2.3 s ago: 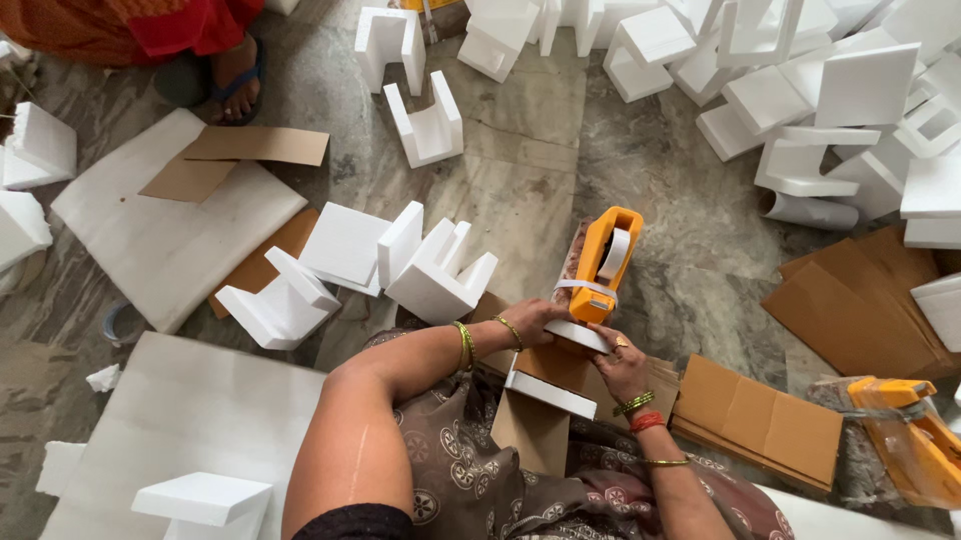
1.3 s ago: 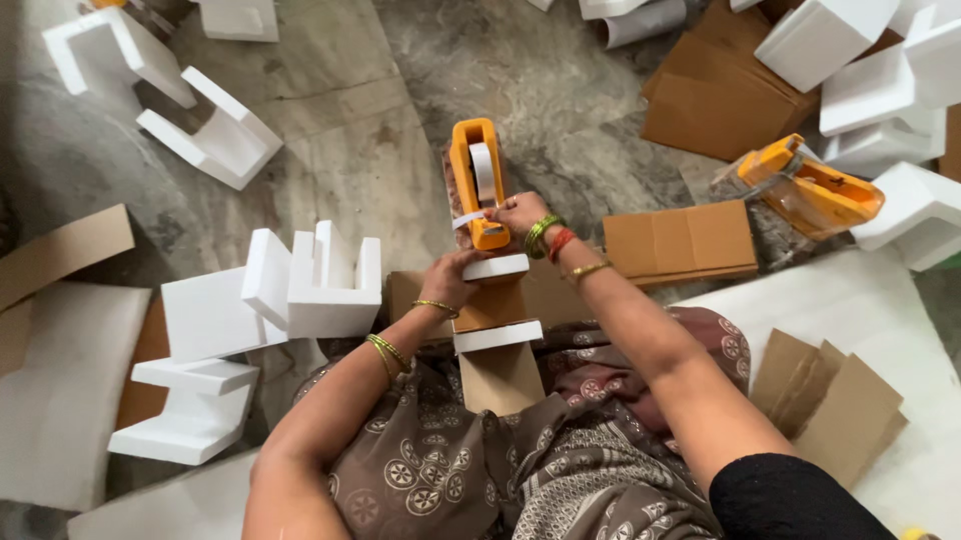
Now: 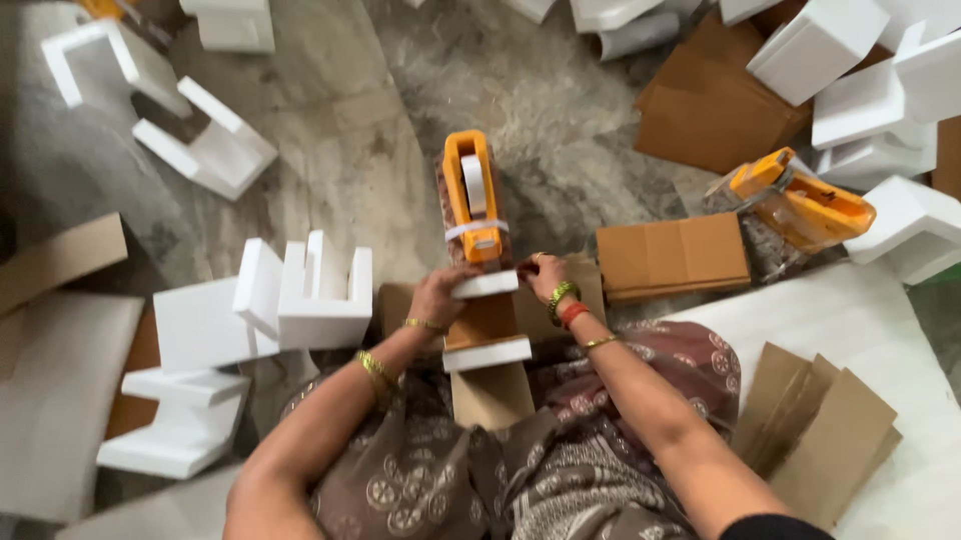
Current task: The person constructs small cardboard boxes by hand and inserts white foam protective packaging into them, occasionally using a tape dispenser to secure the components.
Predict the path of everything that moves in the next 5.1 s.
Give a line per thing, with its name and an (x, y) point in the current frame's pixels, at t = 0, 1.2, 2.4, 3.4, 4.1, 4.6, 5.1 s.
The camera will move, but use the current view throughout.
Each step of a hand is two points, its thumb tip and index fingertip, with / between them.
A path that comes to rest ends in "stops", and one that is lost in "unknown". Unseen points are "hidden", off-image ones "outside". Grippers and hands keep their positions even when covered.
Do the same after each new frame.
white foam U-channel with brown cardboard liner: (485, 320) (507, 309) (506, 317) (506, 317) (509, 326) (532, 302) (503, 300)
tan cardboard strip: (491, 396) (496, 386) (496, 388) (497, 385) (503, 393) (523, 370) (498, 364)
left hand: (462, 302)/(478, 276) (488, 288)/(488, 264) (492, 305)/(492, 270) (490, 297)/(483, 278) (492, 295)/(483, 255) (502, 273)/(504, 251) (473, 297)/(458, 320)
right hand: (517, 267)/(528, 269) (493, 218)/(498, 217) (494, 308)/(491, 295) (481, 249)/(481, 254) (483, 274)/(489, 262) (538, 286)/(526, 255) (518, 282)/(507, 250)

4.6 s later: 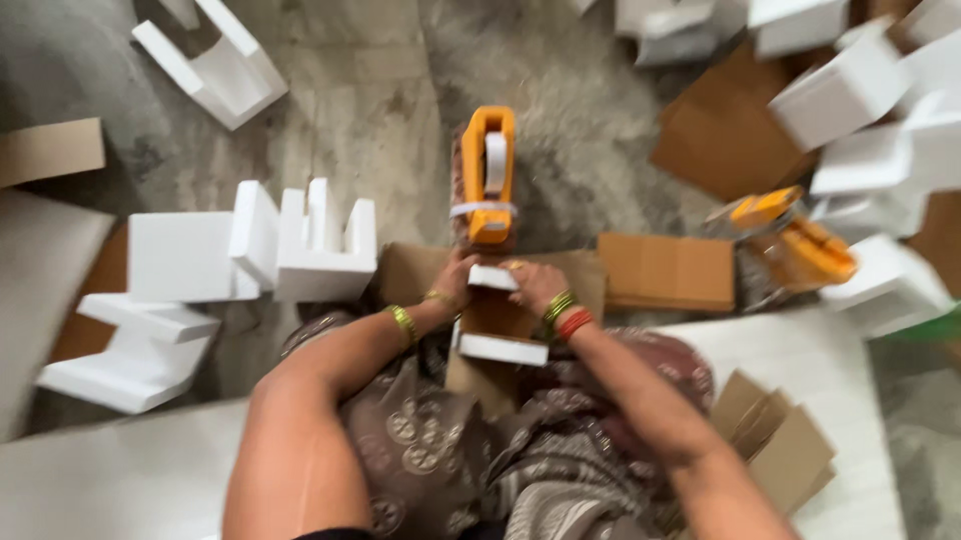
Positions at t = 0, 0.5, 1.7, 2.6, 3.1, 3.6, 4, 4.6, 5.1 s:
white foam U-channel with brown cardboard liner: (502, 315) (472, 310) (497, 321) (463, 330) (471, 331) stops
tan cardboard strip: (485, 381) (460, 373) hidden hidden hidden hidden hidden hidden hidden
left hand: (475, 283)/(480, 262) (442, 304)/(422, 325) (476, 313)/(468, 257) (461, 305)/(469, 279) stops
right hand: (510, 299)/(502, 268) (492, 293)/(486, 261) (514, 333)/(524, 327) (484, 305)/(479, 271) (466, 236)/(475, 244) (493, 315)/(492, 319) (484, 322)/(483, 320) (492, 263)/(491, 266) (475, 265)/(477, 266)

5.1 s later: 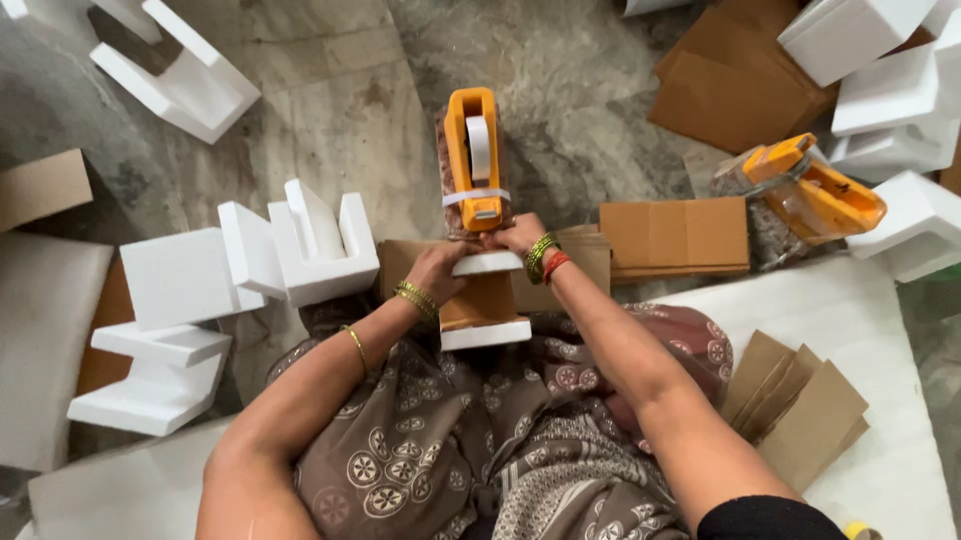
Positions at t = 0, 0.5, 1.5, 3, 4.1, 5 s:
white foam U-channel with brown cardboard liner: (483, 300) (509, 290) (511, 293) (512, 305) (508, 306) (497, 283)
left hand: (463, 279)/(477, 252) (484, 273)/(484, 246) (492, 275)/(494, 249) (489, 281)/(491, 253) (479, 280)/(477, 250) (470, 271)/(460, 259)
right hand: (486, 234)/(490, 234) (509, 196)/(515, 194) (494, 287)/(493, 282) (483, 222)/(487, 231) (480, 257)/(495, 244) (552, 239)/(545, 222)

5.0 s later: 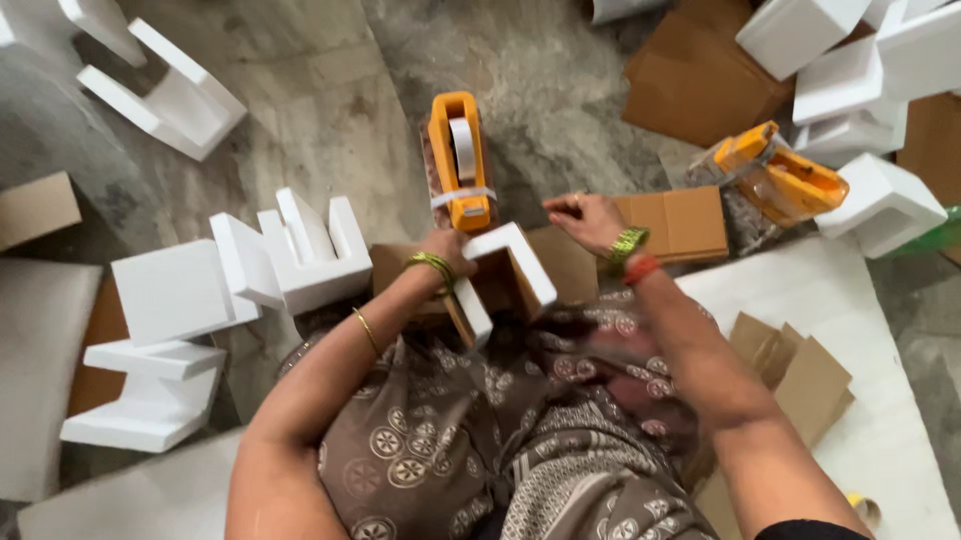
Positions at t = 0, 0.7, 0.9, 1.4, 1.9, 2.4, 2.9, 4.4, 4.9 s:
white foam U-channel: (318, 261) (318, 261) (318, 261) (318, 261) (318, 261) (318, 261) (318, 261) (318, 261) (279, 231)
left hand: (473, 267)/(462, 255) (485, 248)/(479, 225) (483, 250)/(481, 230) (481, 253)/(479, 230) (482, 255)/(480, 237) (482, 265)/(484, 244) (482, 266)/(476, 242) (416, 241)/(418, 220) (337, 217)/(340, 196)
right hand: (554, 231)/(546, 215) (502, 229)/(498, 233) (502, 273)/(497, 272) (507, 285)/(499, 281) (488, 277)/(499, 263) (520, 226)/(522, 224) (481, 205)/(487, 213) outside (520, 285)/(513, 278)

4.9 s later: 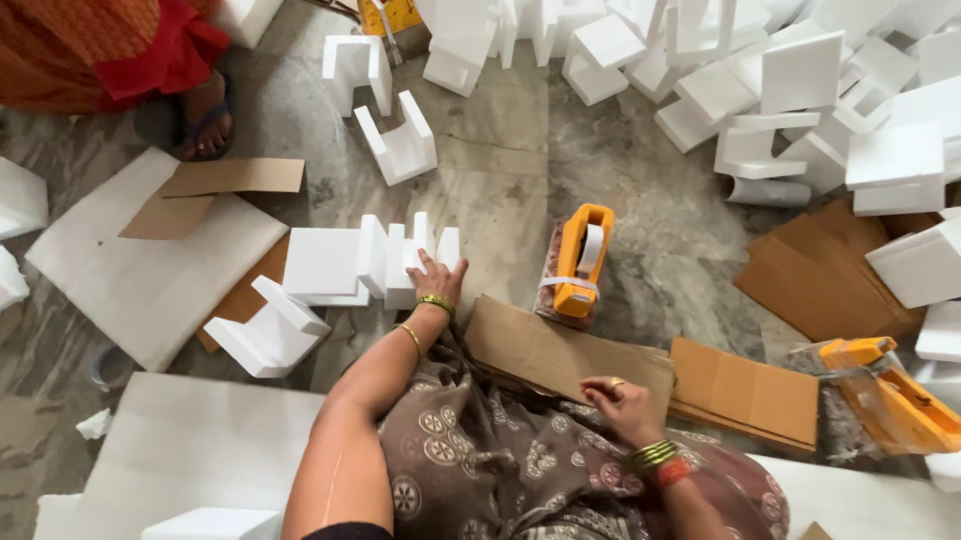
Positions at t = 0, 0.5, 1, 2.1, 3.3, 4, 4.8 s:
white foam U-channel: (423, 267) (389, 216) (603, 360) (636, 405) (611, 379) (590, 374) (593, 377)
white foam U-channel: (386, 255) (346, 244) (406, 224) stops
white foam U-channel: (323, 264) (314, 261) (336, 282) stops
stack of tan cardboard strips: (568, 360) (568, 360) (568, 360) (572, 385) (589, 375) (567, 374) (558, 364)
left hand: (452, 277)/(461, 262) (404, 223)/(403, 185) (575, 392)/(599, 402) (480, 348)/(479, 326) (514, 343)/(512, 325) (550, 373)/(537, 337) (551, 376)/(532, 344)
right hand: (589, 393)/(584, 384) (596, 384)/(591, 380) (698, 366)/(683, 353) (662, 380)/(689, 344) (617, 366)/(651, 329) (635, 341)/(618, 339) (642, 394)/(672, 392)

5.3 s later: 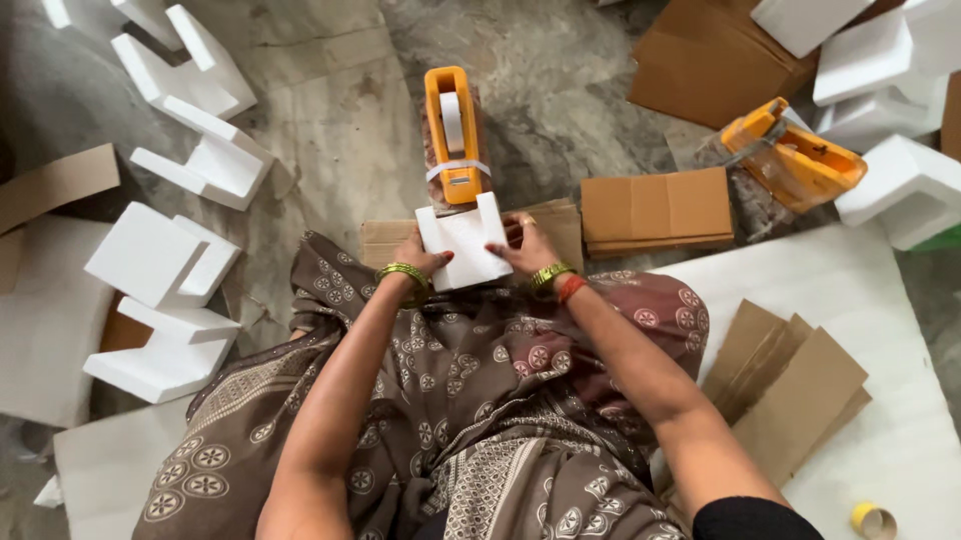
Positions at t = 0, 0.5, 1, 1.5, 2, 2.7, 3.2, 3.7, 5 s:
creased orange-brown cardboard sheet: (656, 206) (656, 206) (656, 206) (666, 180) (654, 182) (608, 218) (610, 213) (609, 212) (619, 209)
left hand: (452, 256)/(425, 229) (415, 276)/(406, 266) (425, 298)/(447, 223) (433, 295)/(442, 219) (426, 293)/(443, 222) (430, 298)/(441, 232) (434, 293)/(442, 233) (432, 294)/(440, 235) (438, 294)/(448, 235)
right hand: (489, 243)/(510, 220) (493, 237)/(484, 202) (473, 224)/(445, 201) (580, 177)/(578, 165) (633, 198)/(616, 163) (630, 213)/(648, 147) (623, 229)/(635, 155) (624, 226)/(632, 179) (634, 222)/(654, 184)

